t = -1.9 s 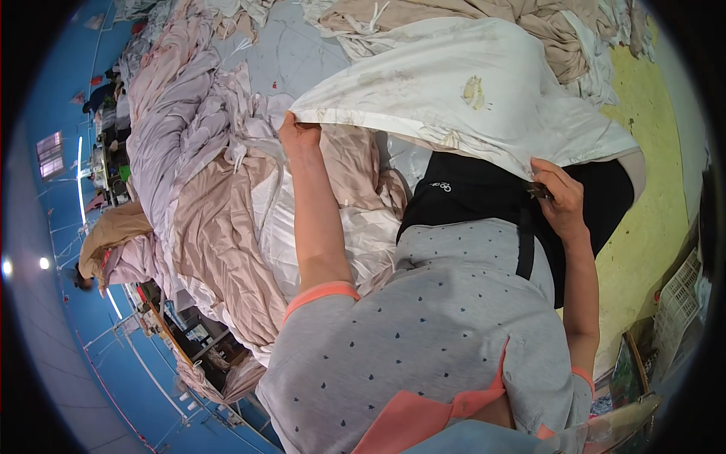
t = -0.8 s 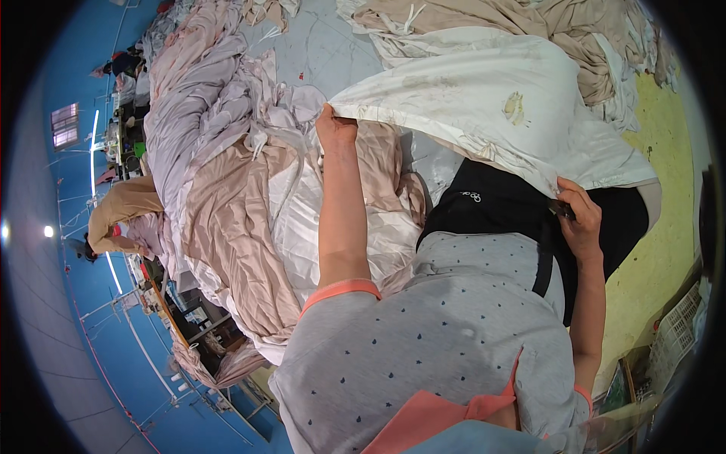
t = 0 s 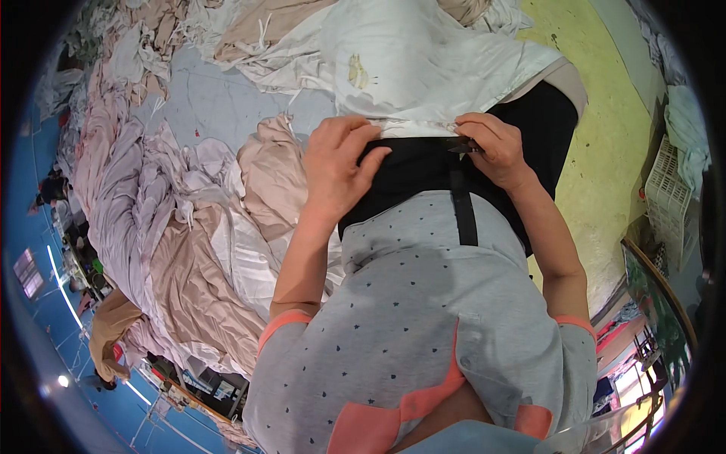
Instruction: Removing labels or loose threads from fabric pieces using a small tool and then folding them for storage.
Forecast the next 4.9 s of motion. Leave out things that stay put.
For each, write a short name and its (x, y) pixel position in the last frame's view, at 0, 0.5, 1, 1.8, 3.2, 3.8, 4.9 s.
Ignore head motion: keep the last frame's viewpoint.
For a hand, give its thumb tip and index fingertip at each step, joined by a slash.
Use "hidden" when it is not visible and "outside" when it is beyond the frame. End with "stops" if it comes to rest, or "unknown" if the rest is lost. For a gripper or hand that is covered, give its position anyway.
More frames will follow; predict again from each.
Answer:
white and beige fabric piece: (414, 74) (433, 68) (423, 65) (409, 54) (403, 54) (374, 69) (382, 34)
black thread snips: (463, 145) (469, 142) (466, 114) (473, 58) (527, 96) (471, 48) outside
left hand: (380, 148)/(374, 132) (395, 131)/(391, 119) (384, 108)/(378, 110) (398, 111)/(392, 110) (169, 203)/(169, 203) (185, 202)/(184, 209) (176, 132)/(175, 142)
right hand: (471, 138)/(464, 128) (478, 131)/(473, 120) (461, 110)/(462, 95) (453, 66)/(459, 60) (524, 102)/(526, 90) (476, 55)/(473, 47) outside

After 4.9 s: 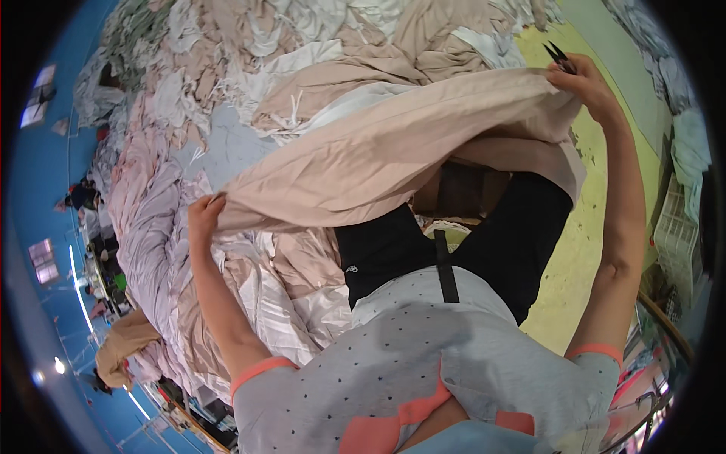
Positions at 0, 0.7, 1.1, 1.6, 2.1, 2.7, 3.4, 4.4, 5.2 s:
white and beige fabric piece: (391, 142) (372, 152) (401, 150) (410, 152) (406, 139) (405, 149) stops
black thread snips: (560, 59) (522, 98) (467, 105) (452, 123) (397, 164) (495, 173) (510, 199) (396, 196) (340, 192)
left hand: (221, 200)/(220, 207) (201, 228)/(198, 234) (304, 190)/(298, 177) (373, 169)/(371, 163) (367, 170)/(362, 164) (369, 182)/(359, 163) (427, 225)/(428, 218) (330, 196)/(326, 190) (301, 208)/(315, 213)
right hand: (553, 76)/(556, 76) (504, 121)/(507, 118) (459, 116)/(467, 115) (442, 131)/(444, 130) (391, 171)/(393, 157) (464, 189)/(477, 191) (495, 209)/(496, 199) (383, 209)/(389, 205) (354, 198)/(342, 183)

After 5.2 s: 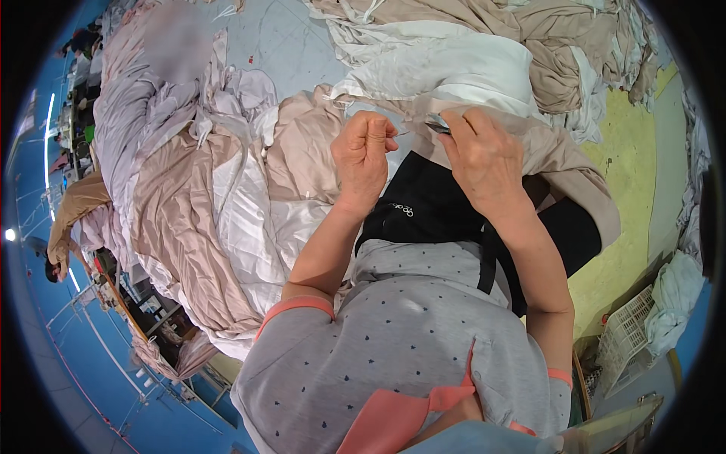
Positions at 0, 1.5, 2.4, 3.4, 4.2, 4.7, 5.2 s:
white and beige fabric piece: (471, 91) (471, 91) (471, 91) (471, 101) (519, 121) (521, 114) (563, 149)
black thread snips: (438, 124) (611, 236) (583, 244) (559, 239) (602, 166) (566, 124) (658, 228)
left hand: (379, 116)/(389, 129) (565, 225)/(558, 218) (531, 227)/(546, 213) (502, 183)/(500, 175) (516, 115)/(513, 102) (543, 116)/(543, 112) (528, 140)/(539, 133)
right hand: (448, 139)/(448, 117) (606, 237)/(608, 230) (578, 248)/(584, 243) (553, 238)/(561, 232) (599, 164)/(598, 158) (559, 131)/(564, 142) (652, 228)/(656, 225)

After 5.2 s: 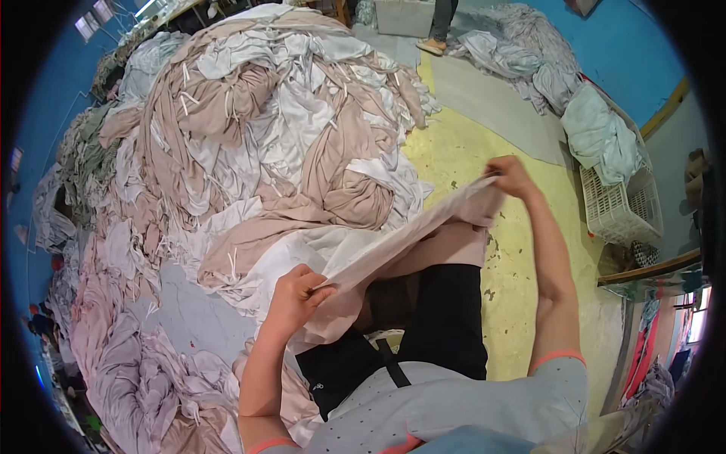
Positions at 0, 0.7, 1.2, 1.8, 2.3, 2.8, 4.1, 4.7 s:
white and beige fabric piece: (369, 255) (347, 299) (348, 315) (386, 304) (392, 297) (364, 294) (351, 316) (343, 307)
black thread snips: (492, 173) (516, 278) (514, 312) (534, 310) (491, 336) (440, 325) (449, 311) (487, 314)
left hand: (324, 291)/(323, 282) (199, 303)/(207, 309) (215, 314)/(219, 315) (209, 309)/(206, 310) (200, 306)/(199, 307) (200, 308)/(199, 307) (250, 324)/(234, 316) (265, 317)/(264, 307)
right hand: (490, 180)/(490, 174) (506, 279)/(508, 273) (511, 313)/(510, 306) (526, 307)/(529, 302) (481, 333)/(488, 323) (443, 329)/(443, 316) (450, 307)/(447, 299) (481, 307)/(481, 301)

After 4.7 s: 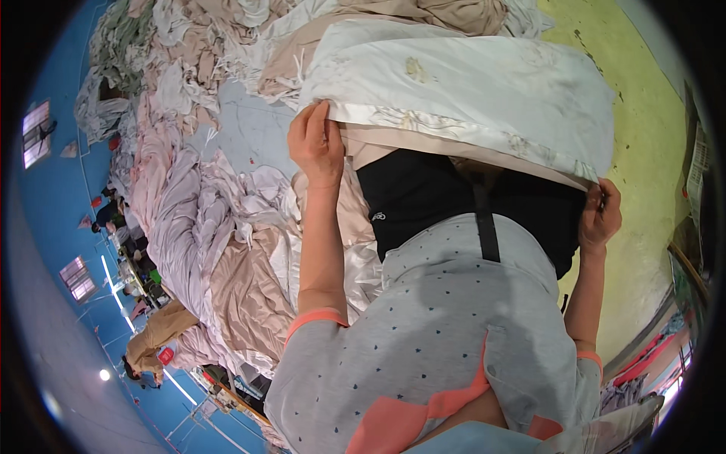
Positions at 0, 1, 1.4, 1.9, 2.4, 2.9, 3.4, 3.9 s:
white and beige fabric piece: (454, 100) (437, 103) (449, 100) (488, 103) (474, 74) (484, 78) (438, 75) (489, 61)
black thread snips: (600, 199) (618, 189) (615, 194) (634, 196) (623, 107) (622, 104) (639, 105) hidden
left hand: (327, 118)/(326, 103) (317, 142)/(316, 134) (317, 139)/(319, 117) (253, 95)/(263, 90) (286, 74)/(290, 76) (283, 74)/(288, 77) (294, 92)/(297, 93) (469, 97)/(450, 32)
right hand: (597, 186)/(600, 178) (612, 178)/(616, 171) (607, 182)/(615, 171) (617, 193)/(619, 184) (608, 105)/(606, 112) (607, 103)/(603, 106) (626, 100)/(621, 98) (529, 95)/(528, 87)

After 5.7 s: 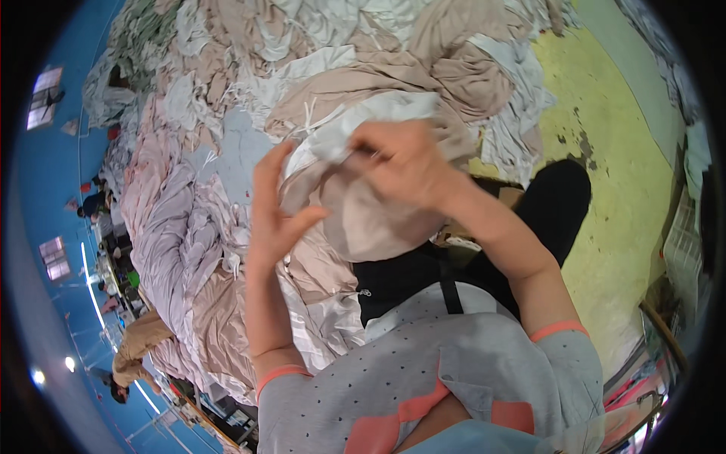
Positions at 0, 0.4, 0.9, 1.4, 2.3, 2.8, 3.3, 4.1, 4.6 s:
white and beige fabric piece: (369, 187) (365, 233) (349, 292) (369, 207) (363, 209) (383, 184) (275, 177) (277, 430) hidden
black thread snips: (365, 149) (380, 171) (411, 18) hidden hidden (476, 50) (459, 17) (438, 28) (559, 87)
left hand: (305, 183)/(299, 164) (262, 298)/(266, 285) (185, 426)/(175, 412) (179, 327)/(180, 317) (199, 313)/(202, 309) (393, 228)/(382, 189) (125, 269)/(126, 251) (194, 449)/(197, 446) (312, 273)/(314, 275)
right hand: (367, 147)/(370, 138) (378, 183)/(369, 171) (406, 17)/(400, 9) unknown

